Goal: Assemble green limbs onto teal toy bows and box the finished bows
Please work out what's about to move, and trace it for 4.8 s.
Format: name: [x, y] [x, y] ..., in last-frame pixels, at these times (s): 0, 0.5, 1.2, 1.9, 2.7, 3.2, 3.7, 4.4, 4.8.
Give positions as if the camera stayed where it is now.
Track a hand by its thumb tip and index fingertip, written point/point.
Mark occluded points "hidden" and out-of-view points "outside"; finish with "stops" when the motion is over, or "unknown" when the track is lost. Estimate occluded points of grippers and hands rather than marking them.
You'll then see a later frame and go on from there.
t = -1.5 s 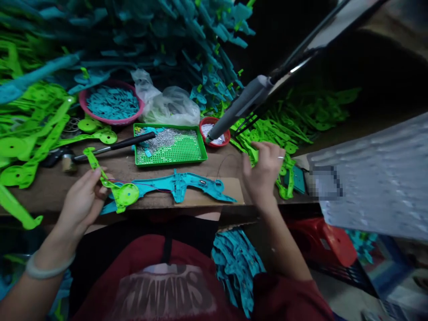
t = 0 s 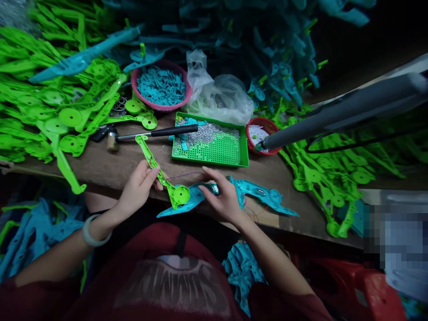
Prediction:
green limb half: [160, 176] [160, 170] [166, 175] [165, 172] [159, 166] stops
teal toy bow body: [231, 190] [231, 191] [234, 191] [233, 189] [229, 181] stops
left hand: [162, 168]/[158, 172] [160, 161]/[156, 165] [166, 165]/[161, 169] [164, 180]/[163, 166] [165, 175]/[170, 173] [161, 181]/[170, 176] [169, 174]/[169, 178] [165, 180]/[173, 178] [169, 185]/[173, 180]
right hand: [200, 187]/[199, 168] [196, 184]/[188, 181] [201, 194]/[191, 190] [191, 190]/[183, 186] [174, 185]/[172, 183] [177, 182]/[174, 184] [182, 181]/[178, 187] [185, 184]/[179, 183] [186, 183]/[183, 186]

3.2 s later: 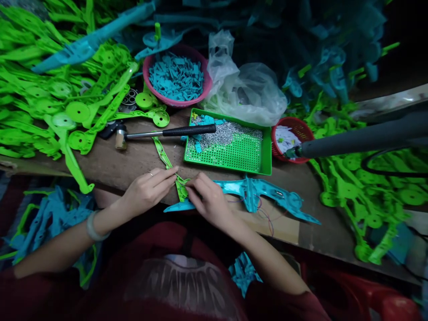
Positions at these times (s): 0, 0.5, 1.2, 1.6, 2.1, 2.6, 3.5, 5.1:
green limb half: [170, 167] [170, 167] [169, 167] [171, 167] [172, 171] [168, 173] [164, 176] hidden
teal toy bow body: [246, 191] [246, 191] [246, 191] [246, 191] [250, 193] [246, 196] [230, 197] [235, 192]
left hand: [170, 186]/[180, 181] [179, 179]/[180, 182] [175, 185]/[183, 183] [179, 191]/[183, 185] [187, 197]/[190, 189] [192, 201]/[185, 192] [183, 199]/[189, 193] unknown
right hand: [188, 189]/[185, 190] [194, 188]/[188, 194] [197, 191]/[190, 189] [198, 189]/[194, 192] [198, 187]/[198, 193] [200, 199]/[191, 197] [204, 198]/[191, 196] [399, 104]/[391, 106]

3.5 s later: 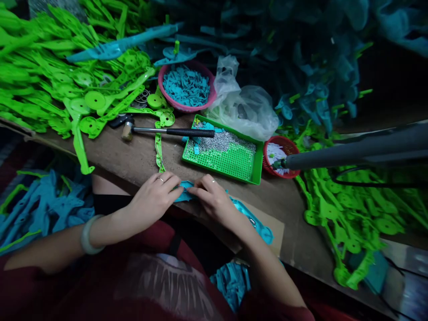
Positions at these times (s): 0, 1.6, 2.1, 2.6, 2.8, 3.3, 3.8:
teal toy bow body: [219, 198] [226, 196] [231, 199] [239, 204] [242, 206] [228, 203] [232, 204]
translucent blade insert: hidden hidden hidden hidden [292, 253] [140, 163] [159, 168]
right hand: [195, 193]/[184, 190] [372, 138]/[366, 139] [346, 111]/[354, 106] outside [328, 275]/[315, 251] [162, 207]/[168, 167] [169, 213]/[174, 175]

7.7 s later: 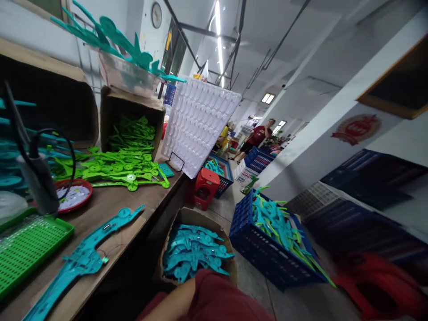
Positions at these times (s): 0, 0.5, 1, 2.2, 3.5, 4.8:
teal toy bow body: [82, 260] [82, 260] [82, 260] [82, 260] [90, 264] [85, 265]

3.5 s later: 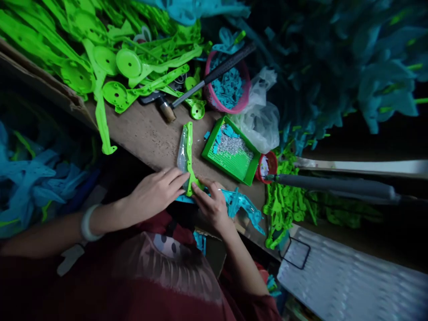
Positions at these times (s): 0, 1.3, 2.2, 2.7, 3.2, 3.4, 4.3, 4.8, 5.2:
teal toy bow body: [229, 200] [234, 197] [241, 197] [250, 192] [250, 187] [251, 189] [249, 187] [255, 190] [265, 195]
translucent blade insert: [182, 157] [178, 168] [177, 168] hidden hidden hidden [173, 169] [178, 163] [181, 166]
green limb cover half: [191, 166] [188, 170] [188, 165] [175, 168] [172, 167] [172, 168] [184, 162] [190, 158] [192, 168]
left hand: [183, 191]/[192, 176] [215, 138]/[198, 141] [213, 149]/[202, 139] [192, 185]/[192, 181] [192, 184]/[193, 184] [195, 185]/[195, 183] [198, 136]/[195, 132] [211, 123]/[205, 121] [206, 127]/[197, 122]
right hand: [196, 195]/[190, 183] [198, 198]/[196, 189] [204, 194]/[201, 188] [208, 184]/[212, 179] [208, 185]/[213, 183] [206, 185]/[210, 185] [198, 188]/[200, 187] [201, 178]/[197, 174] [236, 181]/[229, 177]

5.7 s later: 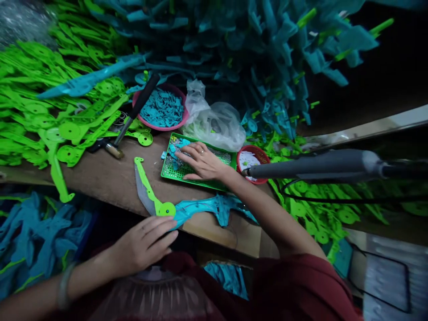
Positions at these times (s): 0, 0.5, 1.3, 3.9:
teal toy bow body: [218, 207] [216, 206] [213, 208] [205, 203]
green limb cover half: [151, 193] [150, 191] [144, 188] [152, 186]
grey electric screwdriver: [316, 166] [316, 166] [316, 166] [217, 161]
left hand: [167, 241]/[177, 232] [161, 231]/[173, 224] [164, 229]/[172, 219] [158, 217]/[171, 212]
right hand: [182, 181]/[174, 155] [176, 172]/[169, 150] [254, 211]/[258, 207] [197, 166]/[198, 157]

